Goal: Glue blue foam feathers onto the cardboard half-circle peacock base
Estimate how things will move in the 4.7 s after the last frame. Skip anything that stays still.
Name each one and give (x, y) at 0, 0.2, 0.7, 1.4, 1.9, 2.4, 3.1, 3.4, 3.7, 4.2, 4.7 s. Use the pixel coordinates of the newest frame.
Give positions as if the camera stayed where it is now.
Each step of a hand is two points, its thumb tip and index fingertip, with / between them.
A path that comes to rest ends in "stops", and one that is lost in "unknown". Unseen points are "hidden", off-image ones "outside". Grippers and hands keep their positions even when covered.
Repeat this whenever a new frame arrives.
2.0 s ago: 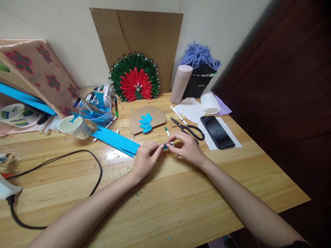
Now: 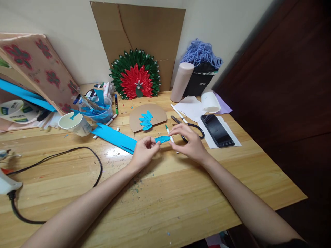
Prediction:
small pleated blue feather piece: (162, 139) (161, 142) (167, 144) (163, 146) (166, 144) (162, 139) (165, 140) (165, 140) (167, 142) stops
left hand: (162, 143)/(157, 146) (163, 143)/(159, 148) (164, 145)/(164, 148) (163, 143)/(163, 148) (163, 144)/(164, 145) (157, 138)/(157, 139) (162, 142)/(162, 139) (162, 142)/(162, 138) (162, 142)/(162, 141) (162, 142)/(160, 143) (163, 144)/(161, 143)
right hand: (170, 142)/(169, 137) (167, 147)/(164, 145) (168, 144)/(165, 144) (167, 147)/(165, 149) (166, 145)/(167, 145) (172, 137)/(176, 138) (167, 142)/(163, 141) (167, 141)/(164, 141) (166, 143)/(164, 143) (171, 142)/(170, 143) (167, 145)/(165, 144)

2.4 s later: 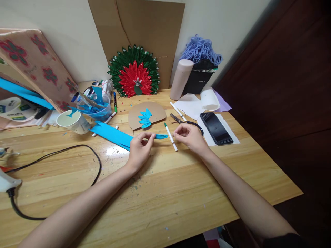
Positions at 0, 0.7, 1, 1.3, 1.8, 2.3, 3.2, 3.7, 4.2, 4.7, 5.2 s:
small pleated blue feather piece: (161, 136) (163, 138) (163, 138) (165, 140) (164, 140) (165, 141) (163, 142) (167, 142) (165, 140) (164, 139) (163, 142)
left hand: (155, 136)/(156, 137) (161, 139)/(160, 136) (160, 139)/(161, 136) (161, 140)/(160, 138) (161, 140)/(159, 140) (161, 141)/(160, 141) (161, 141)/(163, 144) (161, 143)/(162, 145) (160, 141)/(159, 144) (161, 140)/(162, 143) (161, 140)/(163, 145)
right hand: (171, 135)/(174, 135) (165, 139)/(162, 139) (165, 139)/(162, 138) (165, 140)/(162, 141) (169, 139)/(168, 140) (165, 142)/(164, 142) (166, 143)/(164, 145) (164, 143)/(164, 143) (170, 141)/(173, 140) (169, 139)/(168, 140) (167, 143)/(165, 144)

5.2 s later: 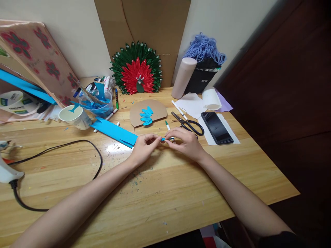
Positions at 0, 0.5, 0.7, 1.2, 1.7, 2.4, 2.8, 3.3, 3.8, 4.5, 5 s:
white marker with green tip: (170, 131) (170, 131) (170, 131) (170, 131) (170, 131) (170, 131) (170, 131) (170, 131) (174, 130) (168, 132) (164, 135)
white marker cap: (118, 124) (118, 124) (118, 124) (118, 124) (118, 124) (118, 124) (118, 124) (118, 124) (118, 124) (132, 125) (145, 126)
left hand: (163, 138)/(164, 142) (164, 140)/(164, 142) (164, 142)/(163, 143) (157, 135)/(160, 145) (165, 139)/(163, 146) (165, 141)/(165, 146) (164, 145)/(164, 147) (161, 144)/(159, 147) (159, 138)/(157, 143) (119, 124)/(121, 125) (147, 129)/(150, 131)
right hand: (168, 140)/(166, 141) (166, 141)/(168, 139) (166, 142)/(168, 139) (170, 140)/(167, 140) (170, 142)/(164, 143) (166, 143)/(166, 142) (165, 144)/(167, 141) (169, 138)/(173, 136) (176, 135)/(173, 130) (169, 135)/(167, 130) (167, 140)/(162, 135)

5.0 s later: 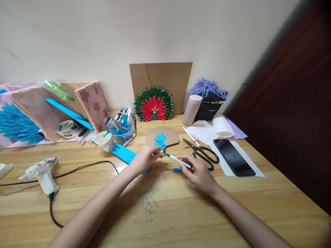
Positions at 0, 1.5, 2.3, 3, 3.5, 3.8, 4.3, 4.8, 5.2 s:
small pleated blue feather piece: (177, 170) (177, 170) (183, 164) (181, 163) stops
white marker with green tip: (178, 161) (137, 140) stops
cardboard half-circle with blue feathers: (162, 137) (162, 137) (155, 154) stops
left hand: (163, 154)/(165, 156) (157, 139)/(149, 137) (180, 162)/(179, 163) (183, 163)/(182, 167) (182, 161)/(181, 166) (179, 160)/(178, 165) (179, 160)/(179, 165) (177, 158)/(177, 163) (180, 159)/(180, 164)
right hand: (182, 165)/(177, 160) (181, 168)/(184, 170) (182, 165)/(183, 162) stops

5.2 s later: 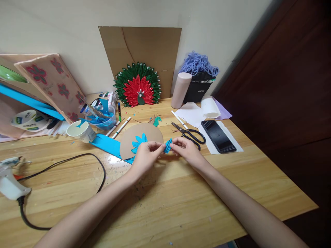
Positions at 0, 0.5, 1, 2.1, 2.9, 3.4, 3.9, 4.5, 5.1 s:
small pleated blue feather piece: (168, 146) (169, 143) (170, 142) (169, 140) (113, 167) (7, 210) outside outside outside
white hot glue gun: (8, 176) (8, 176) (8, 176) (8, 176) (8, 176) (8, 176) (8, 176) (13, 177) (7, 215)
left hand: (167, 145)/(167, 150) (168, 145)/(169, 148) (169, 146)/(168, 147) (163, 146)/(165, 136) (110, 165)/(120, 170) (8, 212)/(36, 205) outside outside outside
right hand: (168, 145)/(171, 147) (169, 143)/(172, 146) (169, 145)/(171, 146) (177, 138)/(178, 142) (120, 175)/(120, 177) unknown

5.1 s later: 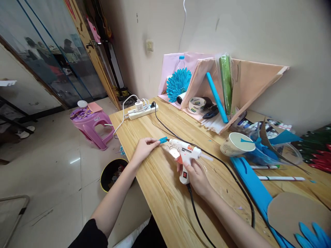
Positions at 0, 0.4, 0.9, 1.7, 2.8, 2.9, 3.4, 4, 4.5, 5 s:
small pleated blue feather piece: (163, 140) (164, 141) (164, 141) (165, 141) (164, 141) (164, 141) (164, 139) (305, 162) hidden hidden
white hot glue gun: (184, 153) (183, 153) (183, 152) (186, 150) (185, 151) (185, 151) (192, 136) (182, 127) stops
left hand: (162, 142)/(161, 143) (162, 143)/(161, 143) (163, 143)/(162, 144) (163, 143)/(162, 144) (163, 142)/(162, 144) (163, 142)/(162, 144) (161, 139)/(160, 143) (314, 160)/(284, 166) unknown
right hand: (183, 160)/(176, 162) (182, 160)/(175, 162) (181, 158)/(178, 165) (185, 155)/(181, 162) (184, 158)/(181, 167) (184, 158)/(182, 166) (187, 142)/(184, 146) outside/(326, 156) unknown

